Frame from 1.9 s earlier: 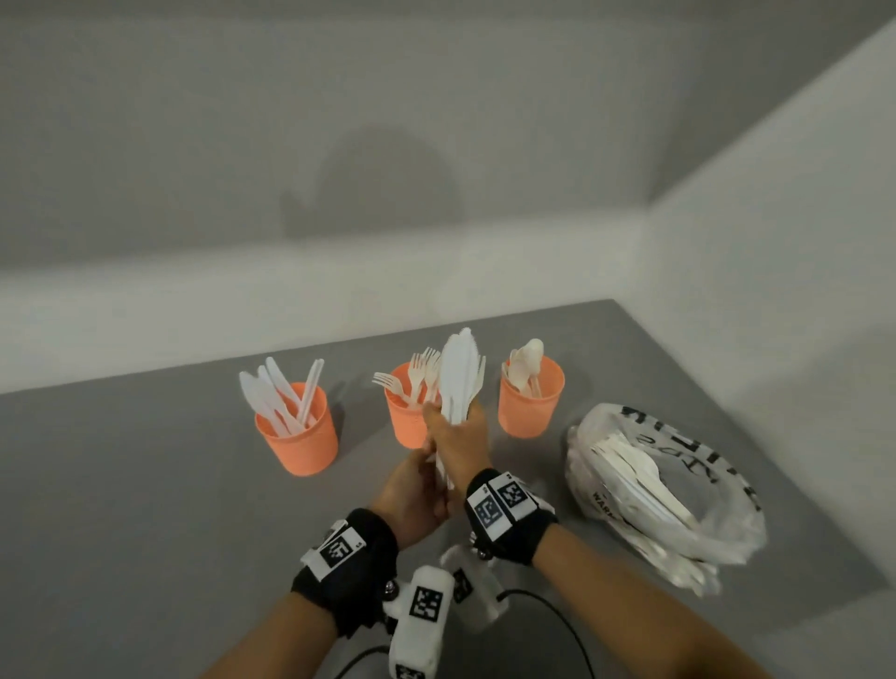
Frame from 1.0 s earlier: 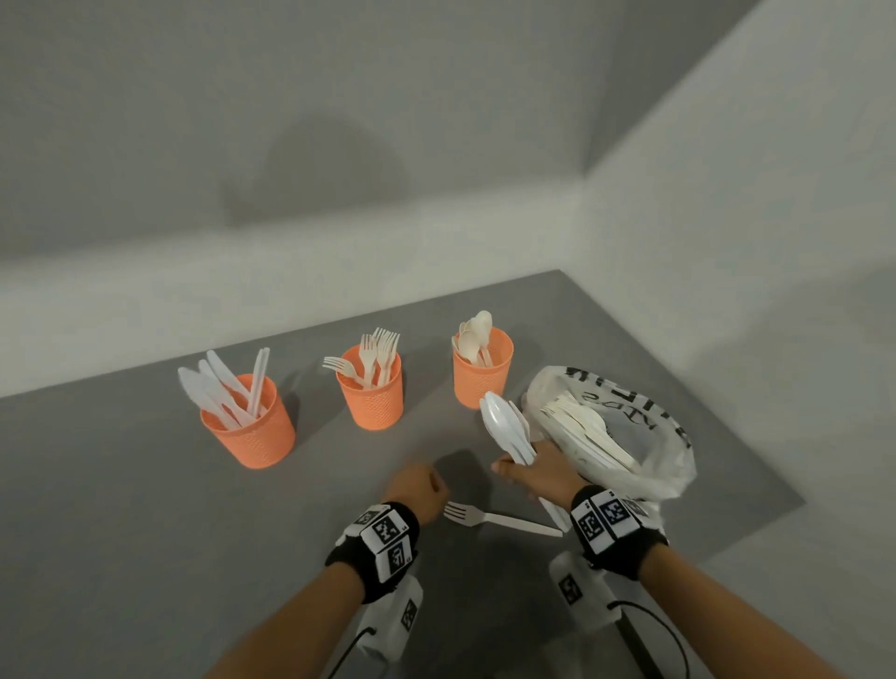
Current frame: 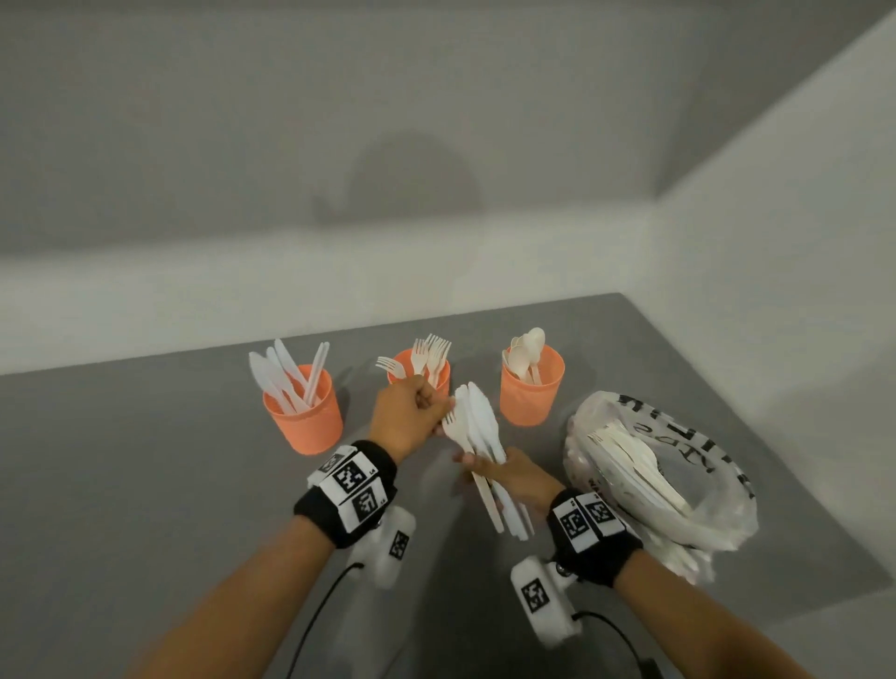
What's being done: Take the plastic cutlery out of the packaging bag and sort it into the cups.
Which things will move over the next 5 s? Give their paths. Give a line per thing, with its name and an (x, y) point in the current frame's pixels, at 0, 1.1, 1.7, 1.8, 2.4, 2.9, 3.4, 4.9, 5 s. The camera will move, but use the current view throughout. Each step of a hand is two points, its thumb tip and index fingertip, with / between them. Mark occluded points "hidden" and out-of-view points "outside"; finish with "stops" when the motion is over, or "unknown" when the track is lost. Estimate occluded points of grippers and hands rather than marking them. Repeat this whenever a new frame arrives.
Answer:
bunch of white plastic cutlery: (489, 455) (388, 416) (403, 417) (405, 418) (414, 411) (416, 413) (419, 405) stops
few white plastic knives: hidden hidden hidden hidden (341, 413) (347, 425) (351, 387) (291, 360) (289, 362)
left hand: (450, 400)/(438, 408) (400, 364)/(409, 378) (385, 391)/(379, 413) (382, 390)/(380, 412) (374, 388)/(374, 401) (374, 405)/(383, 413) (376, 370)/(380, 379) (317, 333)/(302, 334) (319, 323)/(305, 318)
right hand: (460, 456)/(458, 469) (359, 430)/(361, 436) (376, 414)/(373, 418) (382, 408)/(374, 423) (388, 402)/(381, 409) (385, 418)/(376, 411) (391, 407)/(399, 416) (401, 388)/(408, 407) (400, 388)/(403, 407)

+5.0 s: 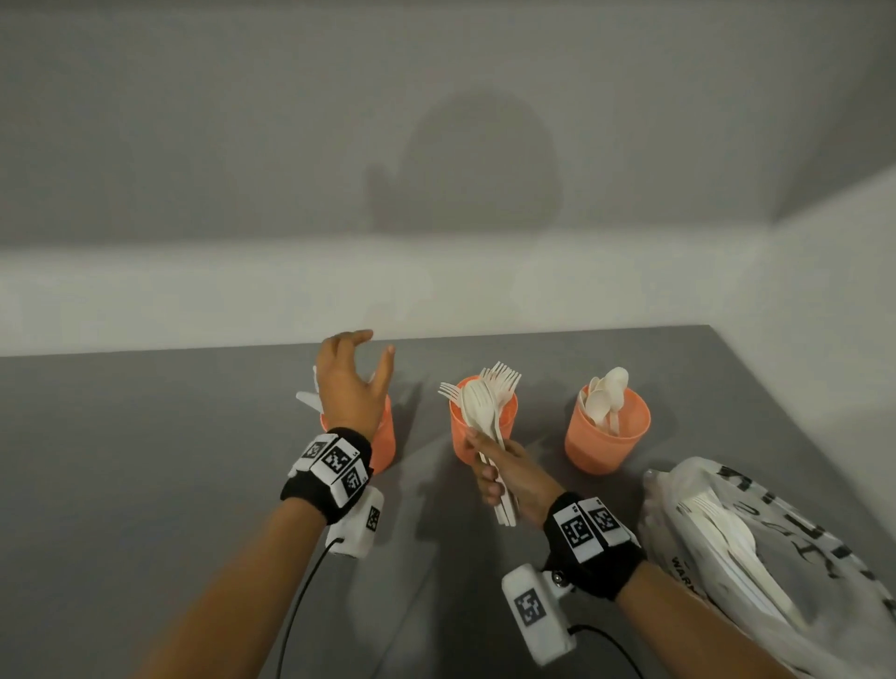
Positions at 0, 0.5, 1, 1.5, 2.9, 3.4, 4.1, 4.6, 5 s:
white plastic packaging bag with black lettering: (770, 570) (770, 570) (770, 570) (770, 570) (770, 570) (770, 570) (770, 570) (718, 571) (737, 572)
bunch of white plastic cutlery: (490, 445) (485, 454) (517, 478) (513, 473) (675, 366) (628, 397) hidden hidden hidden
few white plastic knives: (352, 384) (342, 404) (342, 404) (342, 404) hidden hidden hidden hidden hidden
few white plastic forks: hidden hidden (436, 454) (467, 440) (457, 338) (499, 383) hidden hidden hidden
left hand: (387, 347)/(372, 339) (475, 441)/(472, 456) (461, 406)/(465, 434) (520, 429)/(501, 415) (469, 311)/(481, 349) (506, 380)/(502, 377) (500, 381)/(477, 350) (693, 463)/(701, 465) (686, 520)/(687, 499)
right hand: (467, 427)/(469, 451) (477, 451)/(455, 462) (497, 467)/(496, 484) (494, 463)/(491, 486) (649, 346)/(650, 371) (615, 388)/(636, 366) (614, 383)/(631, 365) (737, 512)/(760, 541) (710, 581)/(736, 534)

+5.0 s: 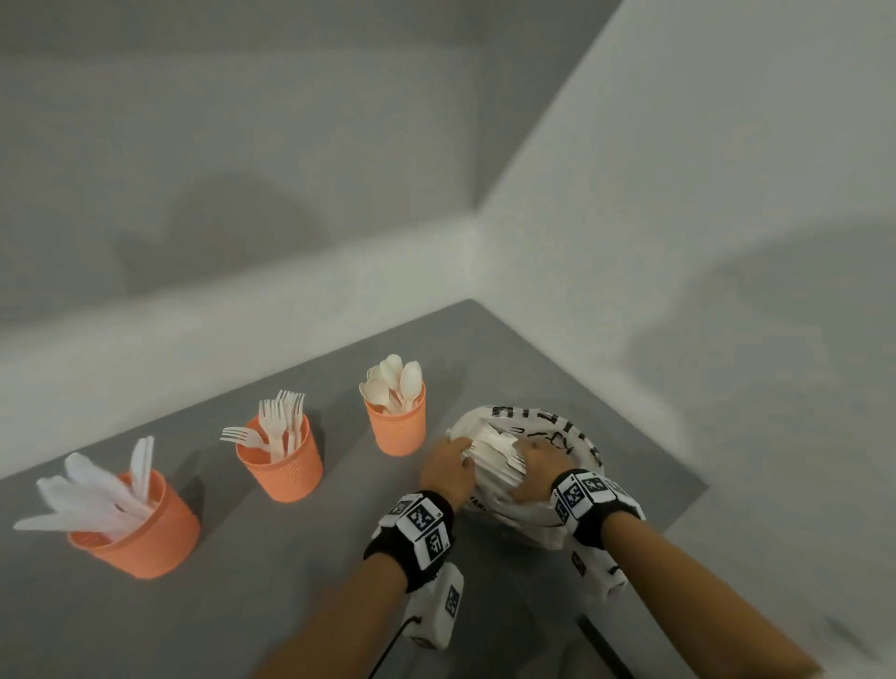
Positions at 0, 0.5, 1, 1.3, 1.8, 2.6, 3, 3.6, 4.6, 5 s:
white plastic packaging bag with black lettering: (526, 476) (516, 477) (517, 478) (491, 479) (516, 474) stops
bunch of white plastic cutlery: (497, 455) (493, 450) (495, 443) (494, 383) (329, 427) (209, 533) (233, 513) (262, 497) (283, 475) (287, 461)
few white plastic knives: hidden hidden hidden hidden hidden hidden hidden (222, 496) outside (90, 479)
left hand: (467, 455)/(468, 438) (448, 456)/(455, 437) (454, 453)/(459, 431) (428, 435)/(446, 438) (285, 462)/(345, 462) (223, 484)/(239, 497) (207, 468)/(224, 492) (227, 482)/(237, 498) (8, 438)/(52, 466) (116, 461)/(116, 460)
right hand: (502, 492)/(513, 448) (491, 477)/(492, 455) (494, 476)/(494, 461) (469, 407)/(476, 404) (295, 459)/(297, 446) (184, 564)/(185, 569) (198, 511)/(194, 530) (244, 514)/(234, 514) (250, 487)/(258, 488) (267, 476)/(252, 468)

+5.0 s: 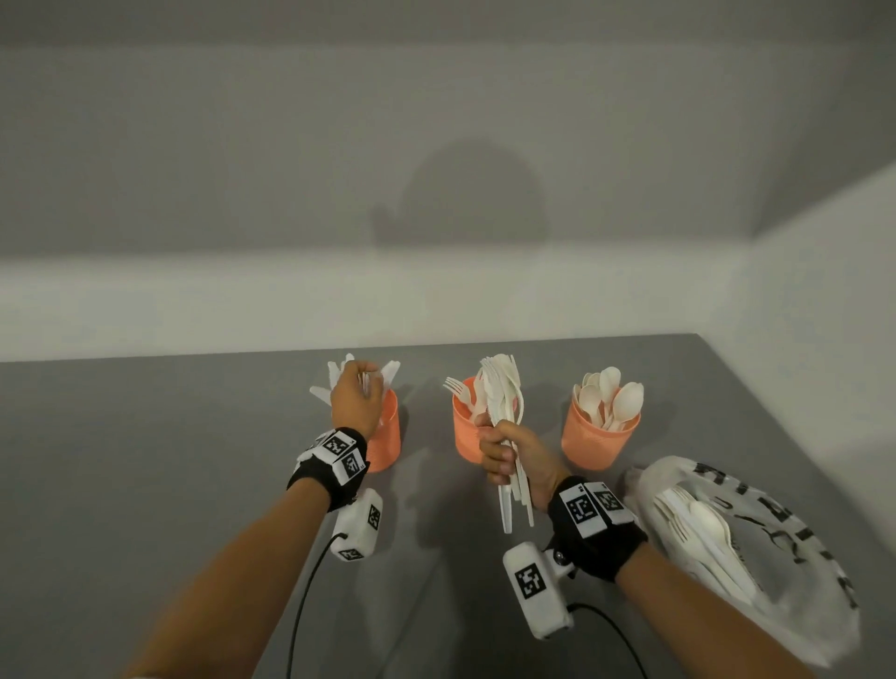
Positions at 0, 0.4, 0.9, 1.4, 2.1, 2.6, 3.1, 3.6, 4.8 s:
bunch of white plastic cutlery: (507, 431) (469, 434) (462, 428) (462, 446) (482, 428) (494, 423) (494, 431) (491, 422) (504, 430)
few white plastic forks: hidden hidden hidden hidden hidden hidden (454, 391) (458, 417) (464, 426)
left hand: (376, 372)/(375, 371) (462, 390)/(464, 402) (471, 394)/(466, 405) (439, 420)/(438, 432) (354, 369)/(356, 330) (460, 396)/(462, 395) (430, 370)/(447, 371) (498, 415)/(493, 417) (471, 421)/(471, 413)
right hand: (485, 436)/(478, 424) (442, 447)/(444, 445) (447, 420)/(442, 454) (437, 437)/(432, 447) (459, 443)/(446, 421) (472, 428)/(475, 410) (479, 442)/(468, 428) (500, 423)/(484, 452) (496, 423)/(503, 408)

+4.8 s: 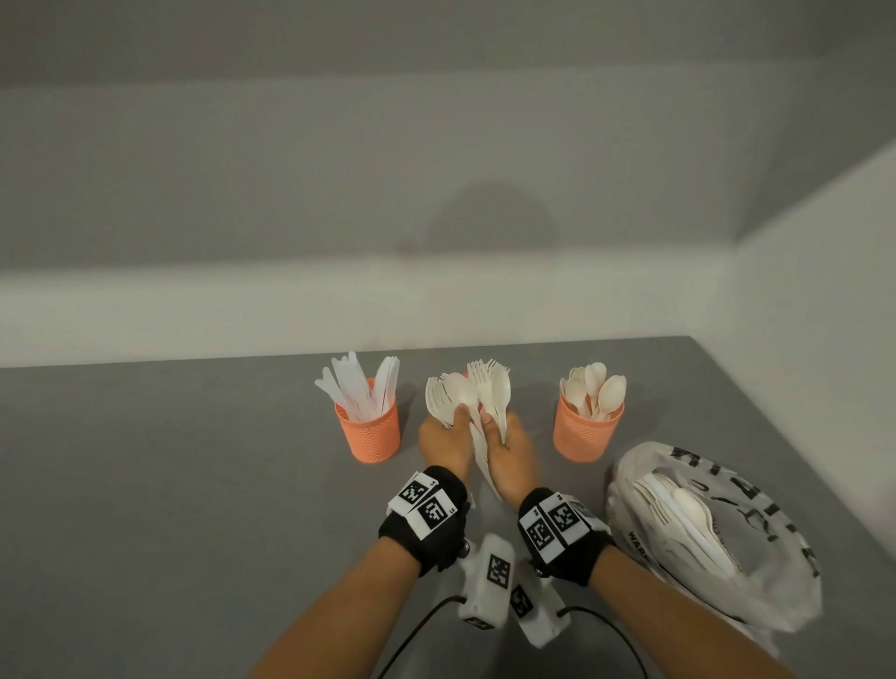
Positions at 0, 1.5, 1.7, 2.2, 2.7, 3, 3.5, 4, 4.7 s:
white plastic packaging bag with black lettering: (715, 538) (715, 538) (715, 538) (715, 538) (715, 538) (715, 538) (715, 538) (680, 538) (691, 543)
bunch of white plastic cutlery: (493, 417) (555, 407) (544, 407) (564, 385) (625, 362) (592, 388) hidden hidden hidden
few white plastic forks: (455, 413) (487, 370) (467, 371) hidden hidden hidden hidden hidden hidden
white plastic fork: hidden hidden hidden (490, 377) (461, 370) (471, 379) hidden hidden hidden
left hand: (462, 409)/(463, 402) (493, 356)/(496, 358) (525, 369)/(520, 355) (469, 338)/(477, 334) (453, 350)/(462, 331) (469, 363)/(466, 359) (492, 387)/(477, 357) (625, 439)/(633, 434) (630, 488)/(644, 469)
right hand: (484, 410)/(492, 399) (552, 394)/(532, 407) (539, 392)/(517, 402) (551, 391)/(539, 398) (606, 354)/(593, 373) (579, 376)/(588, 371) (554, 380)/(584, 354) (670, 469)/(681, 494) (653, 529)/(683, 508)

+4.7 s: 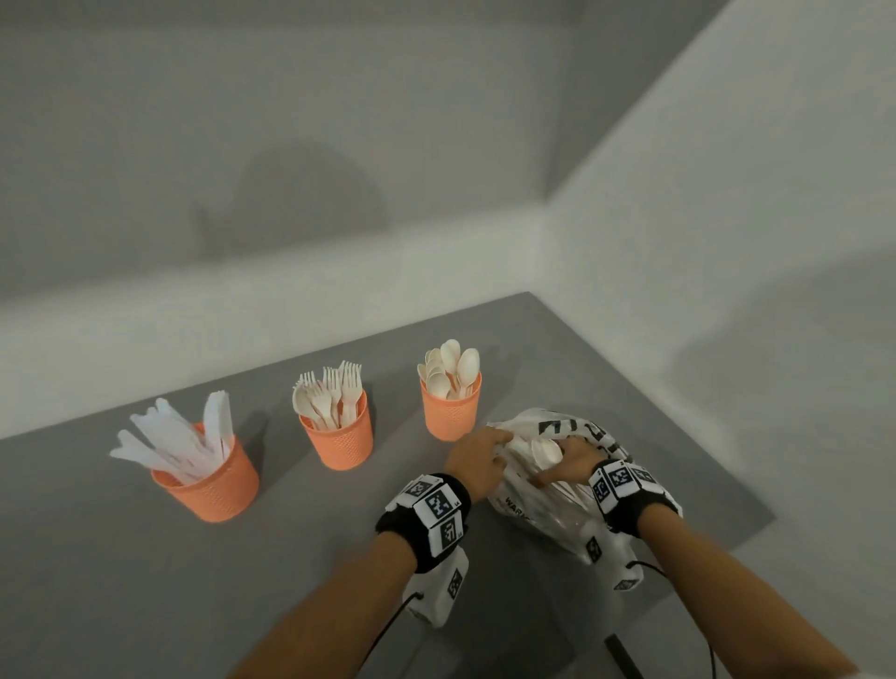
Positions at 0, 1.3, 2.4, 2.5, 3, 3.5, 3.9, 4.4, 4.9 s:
white plastic packaging bag with black lettering: (557, 483) (534, 485) (561, 472) stops
bunch of white plastic cutlery: (540, 456) (532, 404) (326, 432) (321, 440) (348, 439) (327, 477) (337, 479) (335, 465) (330, 470)
few white plastic knives: hidden hidden hidden hidden hidden hidden hidden (282, 445) (250, 456)
left hand: (498, 454)/(507, 431) (472, 415)/(488, 414) (368, 492)/(361, 499) (359, 489)/(348, 505) (334, 485)/(338, 516) (284, 427)/(284, 424) (285, 430)/(285, 432) (260, 408)/(261, 410) (203, 406)/(217, 411)
right hand: (525, 483)/(547, 452) (512, 422)/(517, 413) (298, 435)/(303, 432) (284, 446)/(284, 451) (308, 449)/(312, 441) (287, 504)/(287, 500) (302, 495)/(284, 494) (303, 461)/(302, 474) (297, 460)/(289, 480)

